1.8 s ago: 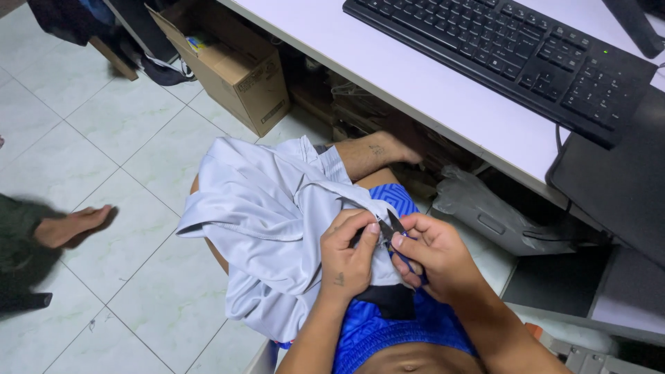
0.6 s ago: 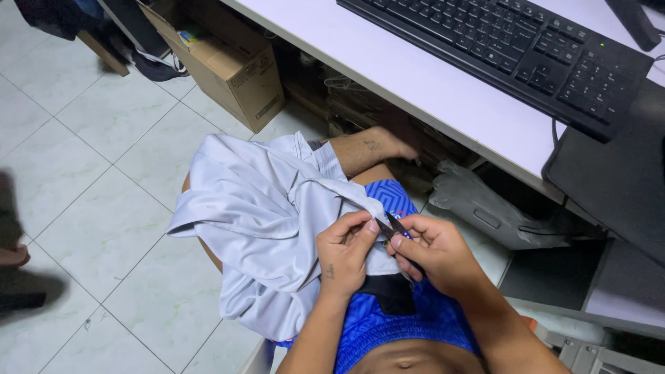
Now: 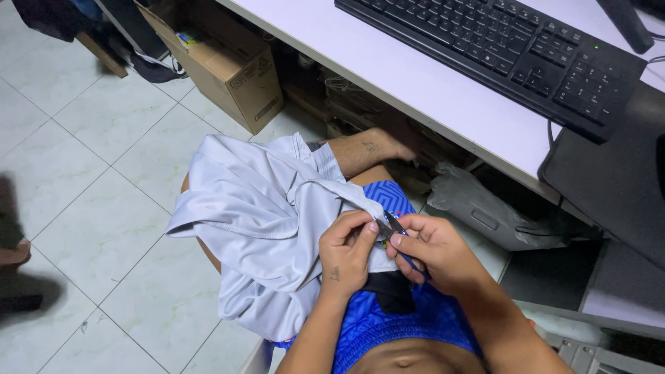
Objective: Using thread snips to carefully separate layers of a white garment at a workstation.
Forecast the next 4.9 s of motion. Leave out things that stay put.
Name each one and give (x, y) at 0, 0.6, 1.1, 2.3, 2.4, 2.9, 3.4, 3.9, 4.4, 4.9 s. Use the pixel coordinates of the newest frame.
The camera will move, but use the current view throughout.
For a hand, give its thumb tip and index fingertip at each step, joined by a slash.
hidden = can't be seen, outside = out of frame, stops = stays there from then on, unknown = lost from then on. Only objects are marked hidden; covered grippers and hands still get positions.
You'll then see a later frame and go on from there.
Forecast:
black and blue thread snips: (396, 235) (385, 217) (404, 213) (405, 237) (405, 236) (404, 236) (417, 200) (417, 233) (411, 238) (411, 239)
left hand: (374, 222)/(375, 217) (370, 220)/(375, 221) (386, 229)/(384, 226) (384, 228)/(387, 229) (385, 228)/(388, 229) (385, 229)/(391, 226) (415, 246)/(417, 247) (394, 232)/(390, 229) (391, 230)/(392, 226) (394, 233)/(396, 228)
right hand: (392, 237)/(387, 240) (386, 212)/(383, 214) (389, 225)/(391, 213) (404, 241)/(398, 233) (403, 240)/(399, 233) (403, 238)/(399, 233) (411, 200)/(407, 195) (418, 236)/(411, 231) (411, 242)/(403, 237) (410, 242)/(403, 239)

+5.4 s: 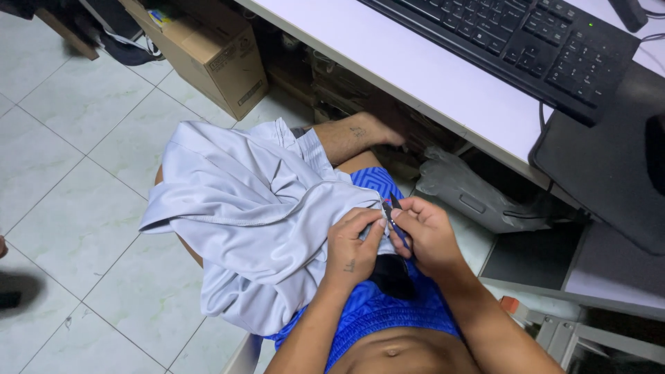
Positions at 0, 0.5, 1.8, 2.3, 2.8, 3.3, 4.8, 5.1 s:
left hand: (381, 218)/(387, 215) (378, 218)/(373, 211) (378, 223)/(374, 217) (373, 217)/(371, 213) (368, 216)/(368, 210) (368, 217)/(369, 212) (369, 217)/(376, 219) (373, 215)/(380, 219)
right hand: (394, 212)/(390, 214) (390, 220)/(386, 222) (381, 218)/(387, 206) (398, 220)/(390, 222) (392, 223)/(383, 225) stops

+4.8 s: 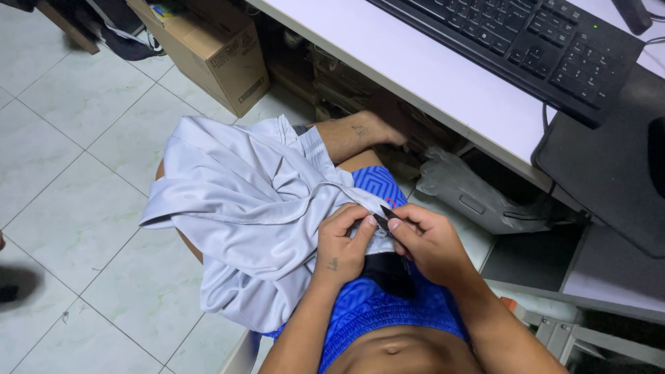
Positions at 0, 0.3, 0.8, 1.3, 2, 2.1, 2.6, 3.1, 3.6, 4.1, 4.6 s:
black and blue thread snips: (393, 221) (392, 223) (388, 223) (391, 224) (403, 204) (402, 207) (403, 224) stops
left hand: (372, 214)/(378, 216) (375, 212)/(382, 216) (372, 213)/(375, 219) (373, 214)/(378, 218) (376, 225)/(373, 228) (389, 227)/(379, 228) (377, 220)/(376, 224) (377, 221)/(379, 232) (378, 220)/(380, 230) (379, 220)/(383, 229) (387, 222)/(390, 229)
right hand: (393, 222)/(383, 222) (392, 218)/(384, 223) (389, 219)/(383, 225) (390, 219)/(387, 227) (387, 223)/(394, 212) (387, 224)/(391, 209) (398, 229)/(392, 228) (396, 229)/(391, 231) (394, 228)/(388, 231) (394, 228)/(387, 230) (397, 224)/(400, 231)

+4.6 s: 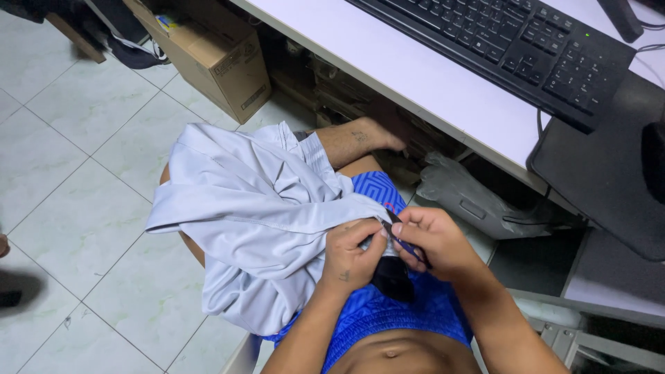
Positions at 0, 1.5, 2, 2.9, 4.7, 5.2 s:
black and blue thread snips: (397, 230) (396, 225) (397, 225) (380, 194) hidden (340, 181)
white garment with black trim: (263, 218) (266, 219) (265, 220) (257, 224) (226, 170) (247, 192)
left hand: (386, 226)/(388, 233) (378, 222)/(378, 224) (377, 223)/(380, 226) (369, 217)/(365, 227) (246, 218)/(252, 202) (283, 206)/(278, 199)
right hand: (396, 228)/(398, 235) (393, 228)/(390, 231) (394, 227)/(389, 232) (375, 177)/(373, 184) unknown

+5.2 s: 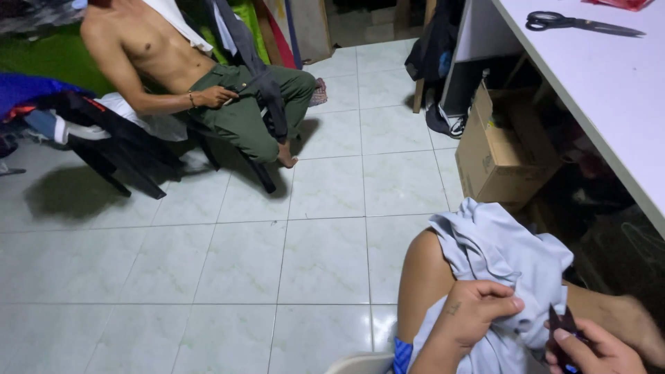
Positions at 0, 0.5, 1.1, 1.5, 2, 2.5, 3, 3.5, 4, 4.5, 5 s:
black and blue thread snips: (563, 335) outside (565, 366) (566, 365) (562, 361) (563, 358) (560, 360) (609, 349) (589, 363) (571, 365) (568, 364)
white garment with black trim: (501, 270) (490, 297) (500, 287) (496, 287) (501, 287) (499, 284) (502, 284) (506, 290) (505, 285) stops
left hand: (525, 305)/(518, 295) (565, 355)/(565, 356) (529, 325)/(539, 342) (527, 337)/(535, 350) (547, 345)/(553, 354) (548, 348)/(548, 338) (551, 344)/(559, 343) (581, 363)/(583, 365) (550, 336)/(547, 342) (544, 342)/(548, 342) (551, 344)/(557, 349)
right hand: (557, 335)/(546, 328) outside/(588, 370) (558, 369)/(560, 359) (559, 366)/(561, 359) (555, 363)/(559, 361) (558, 359)/(564, 362) (557, 358)/(560, 361) (600, 349)/(603, 348) (585, 362)/(578, 356) (565, 366)/(562, 361) (565, 364)/(562, 364)

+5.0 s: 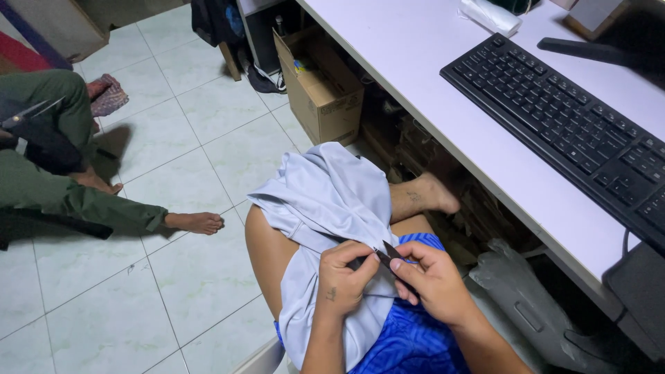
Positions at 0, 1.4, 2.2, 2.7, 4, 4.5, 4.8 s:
black and blue thread snips: (395, 261) (398, 260) (398, 265) (412, 241) (401, 254) stops
left hand: (376, 255)/(381, 256) (379, 255)/(383, 257) (377, 254)/(383, 255) (401, 267)/(407, 272) (381, 251)/(377, 243) (383, 250)/(380, 244) (384, 249)/(384, 244)
right hand: (393, 263)/(392, 263) (395, 263)/(392, 263) (395, 261)/(395, 264) (406, 239)/(411, 237) (397, 257)/(393, 257) stops

